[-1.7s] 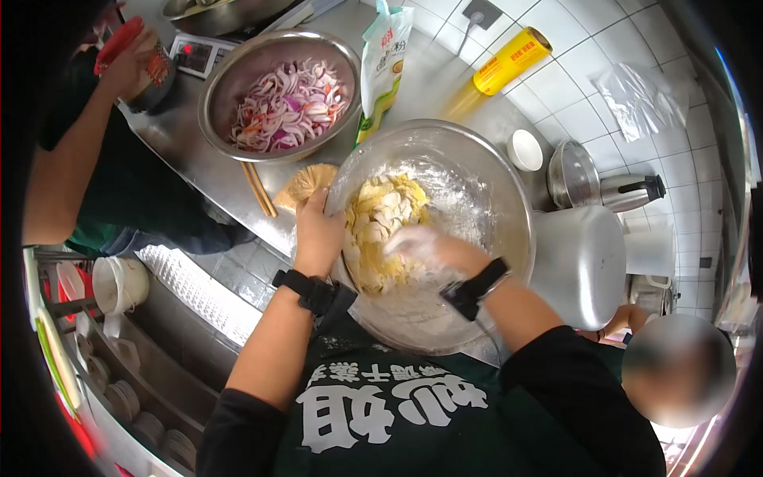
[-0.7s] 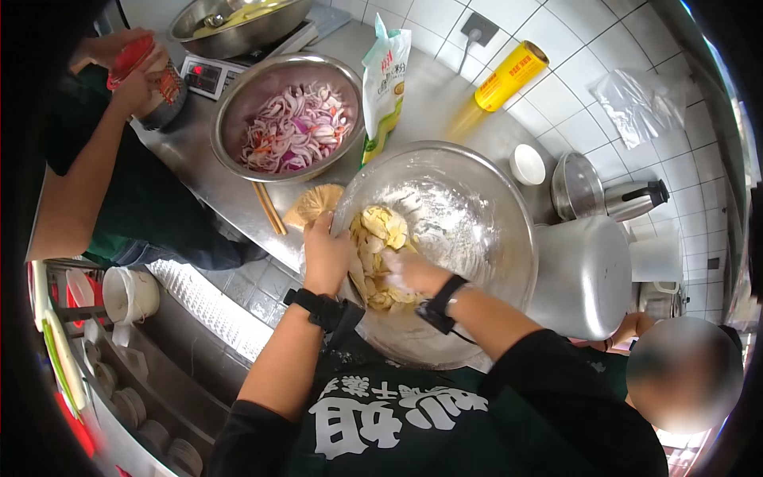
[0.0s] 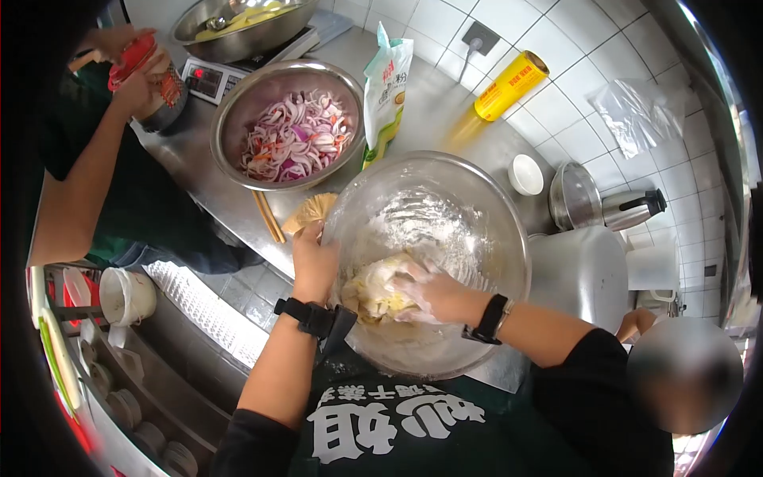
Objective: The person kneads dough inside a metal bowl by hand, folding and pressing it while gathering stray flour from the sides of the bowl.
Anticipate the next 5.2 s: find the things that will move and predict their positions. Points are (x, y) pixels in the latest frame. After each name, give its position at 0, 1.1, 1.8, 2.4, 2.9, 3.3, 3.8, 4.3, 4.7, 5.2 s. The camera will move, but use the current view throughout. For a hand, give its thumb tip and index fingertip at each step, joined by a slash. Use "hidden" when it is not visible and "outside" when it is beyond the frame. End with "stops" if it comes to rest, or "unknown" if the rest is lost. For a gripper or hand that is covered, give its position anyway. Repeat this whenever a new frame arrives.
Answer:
yellow dough: (384, 290) (387, 297) (395, 276) (387, 282) (392, 276) (402, 295) (398, 280) (404, 288) (388, 255) (389, 256)
large steel mixing bowl: (426, 264) (427, 264) (433, 262) (429, 256) (432, 254) (432, 256) (434, 256) (434, 250) (438, 232) (436, 228)
left hand: (336, 242)/(325, 224) (336, 241)/(325, 223) (345, 244)/(334, 224) (344, 247)/(332, 227) (346, 238)/(331, 218) (346, 236)/(333, 218) (346, 236)/(336, 219) (347, 241)/(333, 223) (347, 235)/(335, 219) (350, 235)/(338, 217)
right hand: (402, 318)/(394, 283) (399, 322)/(394, 295) (410, 243)/(404, 230) (384, 299)/(382, 282) (393, 224)/(391, 221) (410, 312)/(410, 292) (398, 278)/(398, 271) (426, 266)/(424, 260) (367, 277)/(381, 242) (399, 220)/(394, 214)

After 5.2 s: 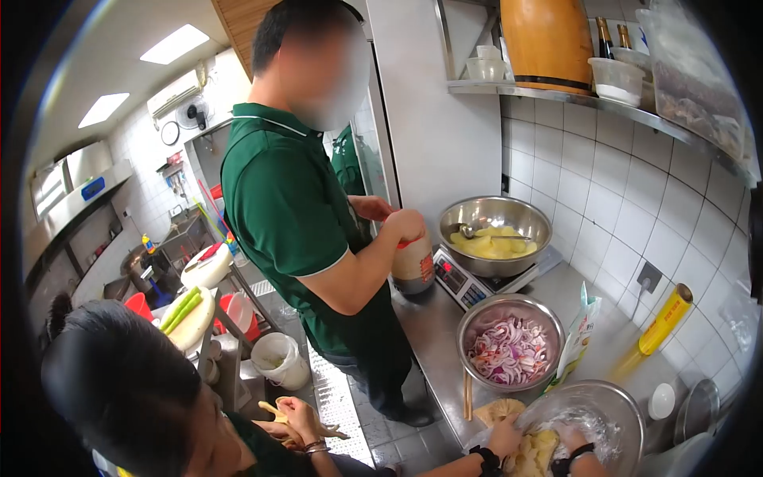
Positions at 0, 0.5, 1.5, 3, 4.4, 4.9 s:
yellow dough: (534, 454) (535, 460) (538, 475) outside outside outside
large steel mixing bowl: (577, 438) (578, 434) (568, 465) stops
right hand: (554, 430)/(552, 425) (528, 468)/(528, 461) (541, 460)/(547, 443) outside outside outside

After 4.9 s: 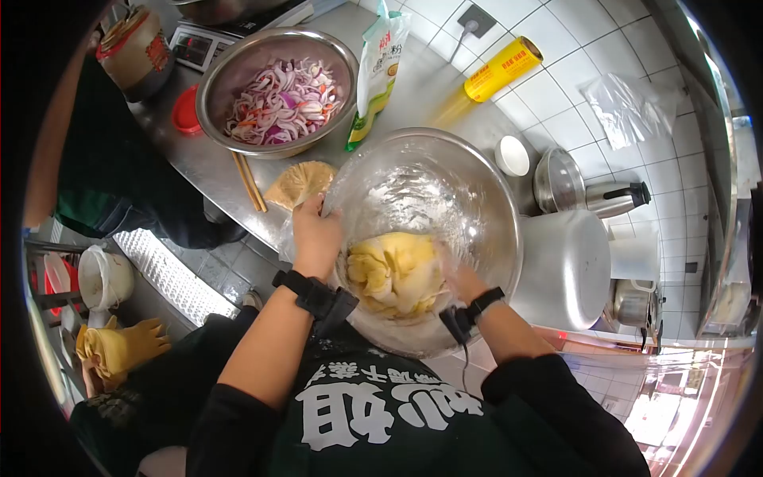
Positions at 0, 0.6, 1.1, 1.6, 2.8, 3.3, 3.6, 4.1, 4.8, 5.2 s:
yellow dough: (395, 274) (376, 260) (380, 277) (380, 266) (399, 264) (395, 271) (383, 241) (383, 237) (382, 220) (380, 214)
left hand: (337, 210)/(326, 196) (341, 213)/(330, 195) (339, 213)/(327, 198) (341, 214)/(329, 198) (348, 206)/(338, 192) (346, 206)/(336, 192) (346, 201)/(335, 185) (341, 200)/(338, 187) (347, 197)/(337, 181) (349, 200)/(341, 183)
right hand: (424, 279)/(425, 252) (370, 260)/(377, 255) (355, 234)/(363, 233) (384, 267)/(383, 255) (396, 281)/(394, 273) (415, 284)/(410, 271) (381, 263)/(378, 252) (424, 262)/(412, 243) (381, 223)/(380, 216) (389, 219)/(388, 212)

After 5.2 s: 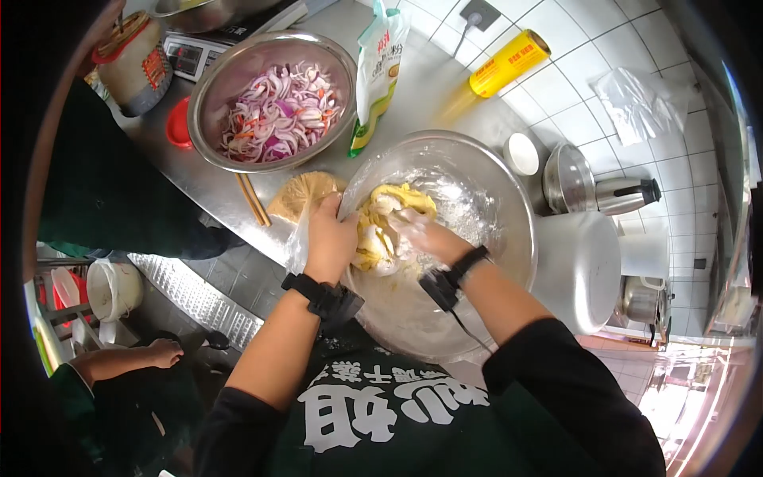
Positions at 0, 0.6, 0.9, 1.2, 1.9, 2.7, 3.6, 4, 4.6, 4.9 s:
right hand: (397, 230)/(395, 222) (385, 233)/(385, 232) (396, 273)/(391, 264) (379, 249)/(388, 250) (447, 202)/(448, 194) (459, 247)/(456, 246) (381, 309)/(372, 302) (408, 246)/(408, 238) (403, 222)/(409, 228) (415, 229)/(410, 221)

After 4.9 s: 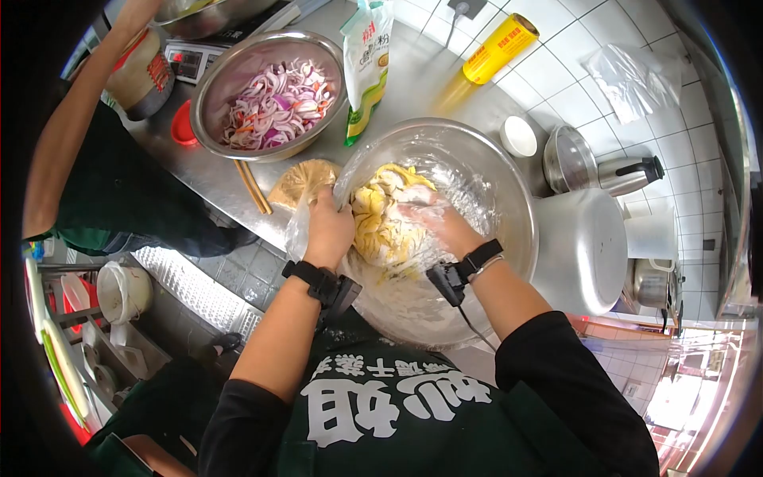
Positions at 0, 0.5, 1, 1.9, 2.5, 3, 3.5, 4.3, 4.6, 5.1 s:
left hand: (345, 206)/(330, 187) (347, 206)/(331, 187) (348, 209)/(332, 188) (348, 207)/(335, 185) (344, 207)/(332, 181) (446, 253)/(447, 237) (424, 238)/(428, 219) (430, 260)/(439, 234) (454, 271)/(460, 229) (456, 296)/(494, 272)
right hand: (409, 206)/(405, 200) (410, 280)/(401, 277) (401, 283)/(388, 269) (381, 293)/(379, 291) (519, 149)/(484, 146) (497, 156)/(483, 135) (512, 145)/(491, 135) (541, 140)/(542, 124) (538, 149)/(539, 135) (526, 154)/(527, 141)

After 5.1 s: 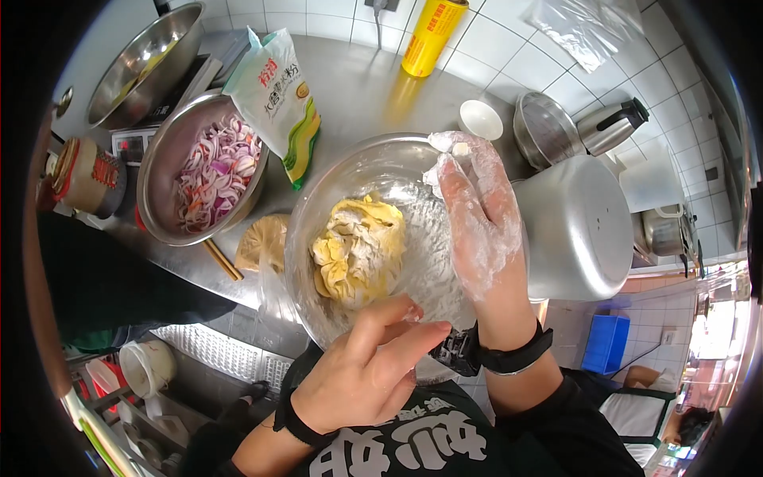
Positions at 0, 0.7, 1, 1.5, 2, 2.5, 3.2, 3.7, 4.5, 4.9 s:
left hand: (401, 361)/(436, 331) (378, 334)/(388, 281) (389, 342)/(412, 292) (403, 349)/(445, 302) (391, 344)/(407, 290) (414, 356)/(448, 311) (427, 327)/(431, 276) (476, 354)/(495, 302) (485, 408)/(479, 365) (509, 412)/(521, 366)
right hand: (448, 169)/(449, 148) (468, 162)/(468, 143) (465, 166)/(464, 146) (449, 184)/(460, 148) (451, 188)/(466, 152) (441, 192)/(451, 157) (475, 170)/(460, 151) (483, 208)/(482, 180) (657, 307)/(639, 211) (618, 237)/(612, 187)

